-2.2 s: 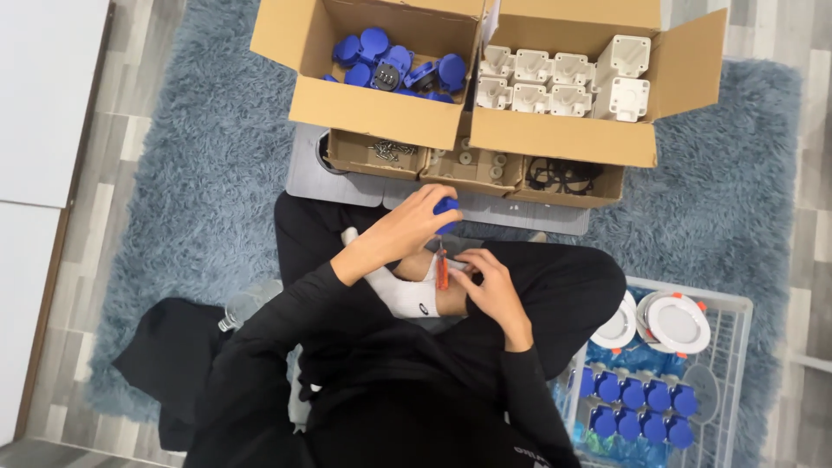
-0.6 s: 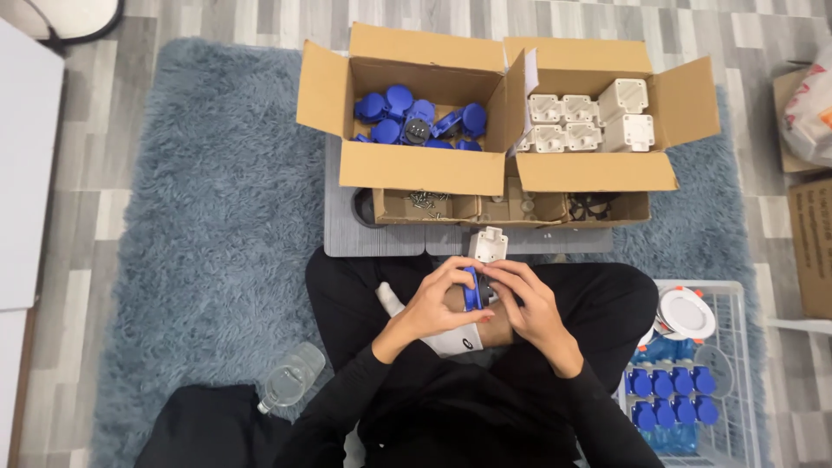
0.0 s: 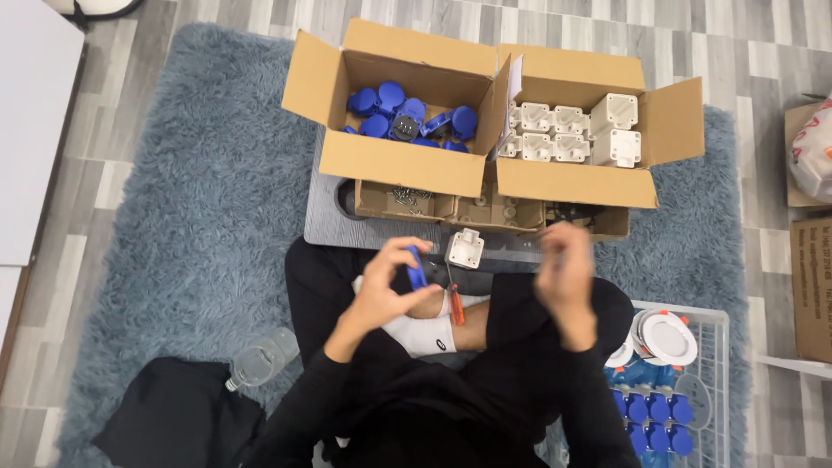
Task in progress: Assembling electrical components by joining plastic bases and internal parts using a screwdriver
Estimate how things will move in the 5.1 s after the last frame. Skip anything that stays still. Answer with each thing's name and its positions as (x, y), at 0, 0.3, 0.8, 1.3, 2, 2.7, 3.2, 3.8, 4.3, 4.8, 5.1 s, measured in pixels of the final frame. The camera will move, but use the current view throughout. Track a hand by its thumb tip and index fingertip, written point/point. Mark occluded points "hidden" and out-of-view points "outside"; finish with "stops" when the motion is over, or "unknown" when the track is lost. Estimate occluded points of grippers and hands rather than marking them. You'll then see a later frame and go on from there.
blue flip-lid socket insert: (417, 268) (406, 269) (393, 263) (390, 266) (376, 265) (386, 265) (384, 266) (384, 260) stops
orange-handled screwdriver: (454, 295) (454, 295) (454, 295) (451, 292) (477, 311) (467, 304) stops
thin black gasket: (559, 264) (585, 196) hidden hidden hidden hidden hidden hidden hidden hidden hidden
left hand: (440, 288)/(416, 268) (412, 277)/(395, 248) (376, 262)/(388, 243) (367, 259)/(388, 245) (375, 250)/(384, 253) (399, 253)/(399, 256) (403, 254)/(400, 262) (407, 250)/(401, 256) stops
right hand: (551, 236)/(542, 243) (611, 199)/(609, 199) (454, 327)/(465, 325) (447, 307)/(462, 290) (494, 331)/(487, 324) (483, 317)/(478, 310) (478, 315)/(478, 306) (486, 315)/(478, 310) (485, 318)/(483, 303) stops

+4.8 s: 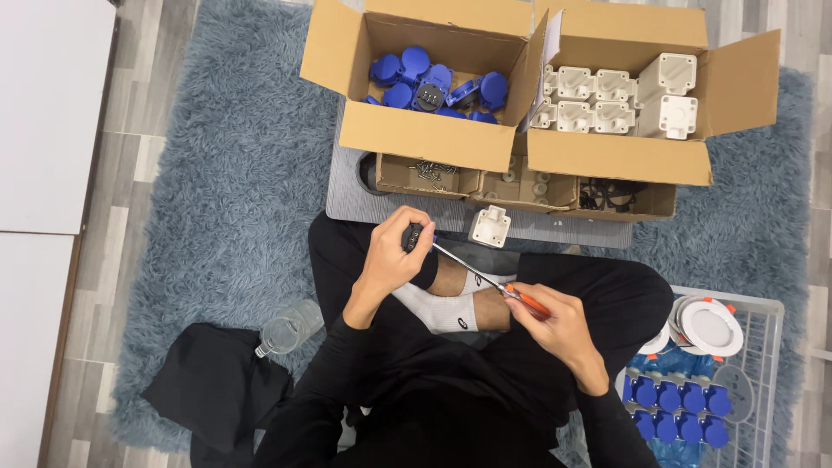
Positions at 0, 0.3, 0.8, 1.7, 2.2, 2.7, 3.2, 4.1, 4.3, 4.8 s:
blue flip-lid socket insert: (413, 238) (415, 239) (415, 238) (416, 233) (415, 229) (413, 227) (413, 228) (415, 229) (403, 221) (419, 235)
left hand: (433, 225)/(429, 234) (436, 228)/(430, 236) (436, 226)/(430, 236) (441, 221)/(433, 232) (444, 216)/(431, 227) (441, 212)/(429, 225) (439, 213)/(428, 226) (435, 215)/(428, 229) (426, 214)/(419, 213) (444, 248)/(436, 216)
right hand: (509, 302)/(507, 289) (507, 301)/(507, 288) (506, 301)/(492, 299) (506, 302)/(488, 299) (494, 300)/(500, 283) (494, 305)/(488, 294) (492, 306)/(496, 292) (492, 306)/(483, 297) (497, 308)/(487, 298) (484, 296)/(484, 275)

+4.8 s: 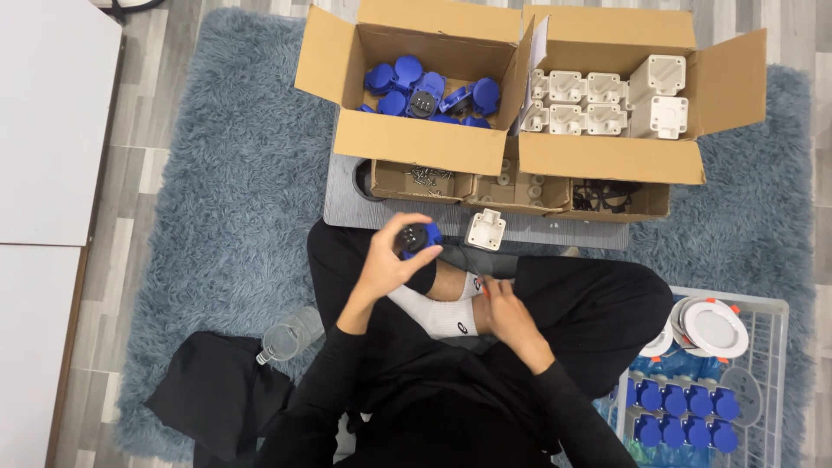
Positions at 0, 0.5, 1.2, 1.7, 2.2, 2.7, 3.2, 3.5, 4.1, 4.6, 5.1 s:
blue flip-lid socket insert: (417, 239) (459, 276) (473, 297) (469, 285) (469, 278) (473, 276) (472, 274) (452, 159) (448, 88) stops
white plastic socket base: (485, 230) (485, 230) (485, 230) (485, 230) (485, 230) (485, 230) (485, 230) (485, 230) (485, 230) (486, 233) (507, 265)
left hand: (442, 252)/(433, 220) (453, 257)/(474, 258) (461, 264)/(478, 300) (469, 272)/(488, 270) (481, 302)/(484, 256) (468, 279)/(476, 255) (473, 292)/(476, 255) (463, 180)/(450, 144) (496, 247)/(479, 201) (494, 259)/(474, 224) (498, 291)/(501, 242)
right hand: (485, 300)/(486, 279) (467, 304)/(490, 259) (505, 292)/(484, 276) (459, 302)/(480, 261) (485, 287)/(482, 261) (484, 289)/(485, 264) (490, 283)/(498, 248) (499, 277)/(504, 246) (498, 266)/(504, 243) (509, 257)/(516, 244) (521, 266)/(516, 241)

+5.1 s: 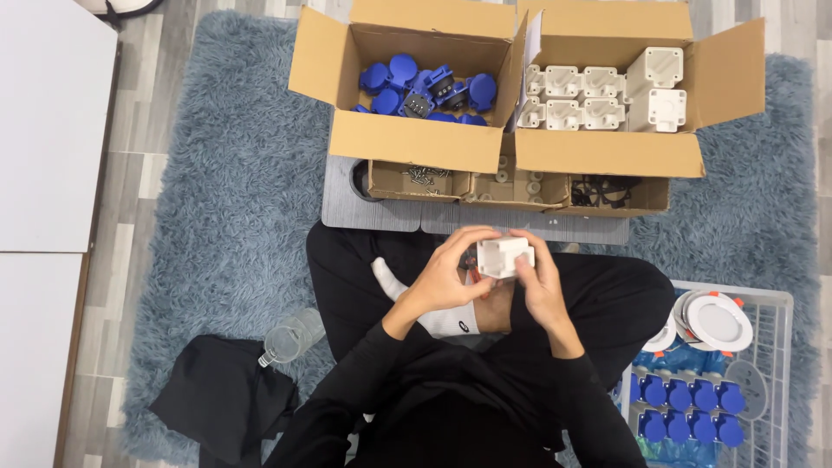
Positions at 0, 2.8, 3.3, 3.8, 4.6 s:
white plastic socket base: (504, 257) hidden hidden hidden (587, 49)
assembled white socket with blue lid: (653, 425) (653, 425) (653, 425) (661, 414) (623, 275)
right hand: (518, 258)/(513, 233) (806, 219)/(811, 226) (766, 416)/(779, 431) (639, 411)/(679, 410) (606, 289)/(659, 275)

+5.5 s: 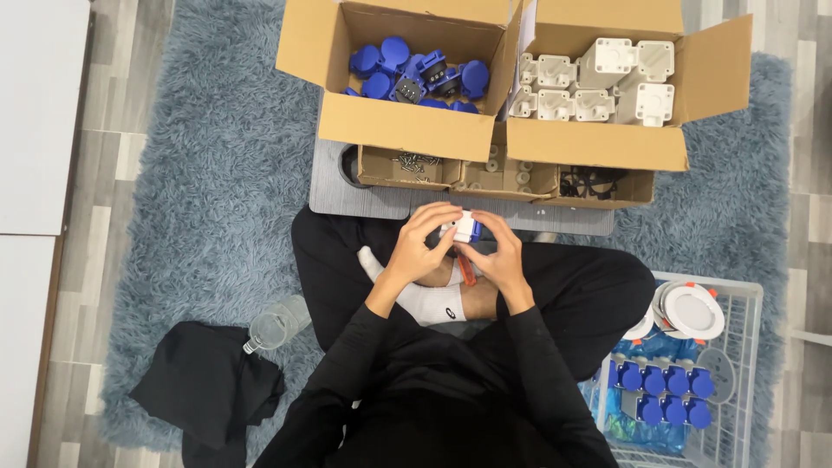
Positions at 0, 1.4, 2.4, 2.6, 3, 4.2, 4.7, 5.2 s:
orange-handled screwdriver: (465, 269) (465, 269) (465, 269) (465, 269) hidden (507, 275) (539, 248) (528, 243)
assembled white socket with blue lid: (462, 229) (459, 225) (463, 227) (467, 229) (458, 220) (454, 209) (460, 215) (446, 215)
left hand: (456, 228)/(463, 215) (464, 228)/(451, 224) (458, 222)/(464, 218) (480, 213)/(481, 207) (505, 278)/(487, 269) (480, 284)/(488, 272) (466, 231)/(475, 209) (454, 230)/(460, 212)
right hand: (456, 241)/(472, 216) (455, 240)/(472, 215) (453, 240)/(472, 213) (454, 239)/(474, 213) (454, 241)/(473, 215) (524, 280)/(522, 270) (586, 258)/(581, 252) (574, 249)/(568, 245)

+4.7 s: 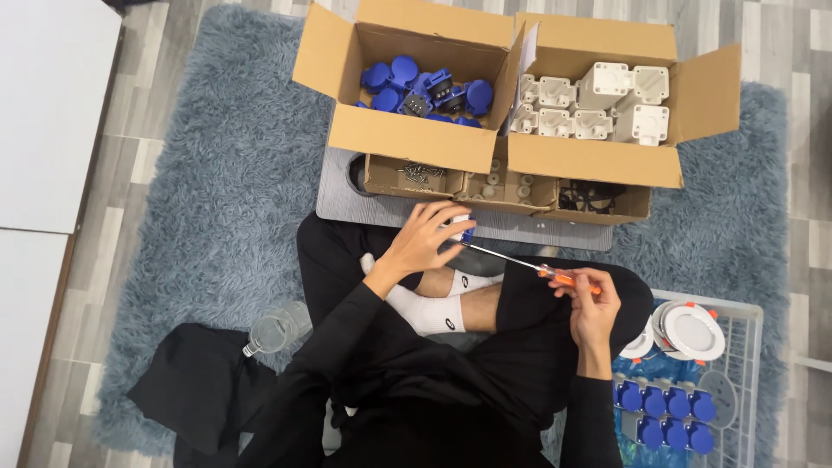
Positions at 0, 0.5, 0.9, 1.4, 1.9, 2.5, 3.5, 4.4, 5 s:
orange-handled screwdriver: (539, 269) (528, 262) (525, 263) (520, 264) (523, 260) (527, 259) (530, 262) (541, 254) (536, 252)
assembled white socket with blue lid: (459, 229) (446, 229) (445, 229) (444, 230) (446, 227) stops
left hand: (465, 246)/(474, 224) (453, 244)/(460, 227) (452, 243)/(457, 226) (448, 244)/(456, 226) (447, 242)/(457, 225) (449, 241)/(458, 227) (453, 238)/(459, 222) (431, 186)/(428, 183) (447, 237)/(451, 200)
right hand: (583, 276)/(579, 270) (572, 267)/(566, 263) (564, 263)/(556, 261) (562, 259)/(546, 256) (559, 254)/(545, 254) (557, 254)/(547, 258) (551, 276)/(558, 264) (565, 275)/(571, 258) (583, 265)/(577, 257)

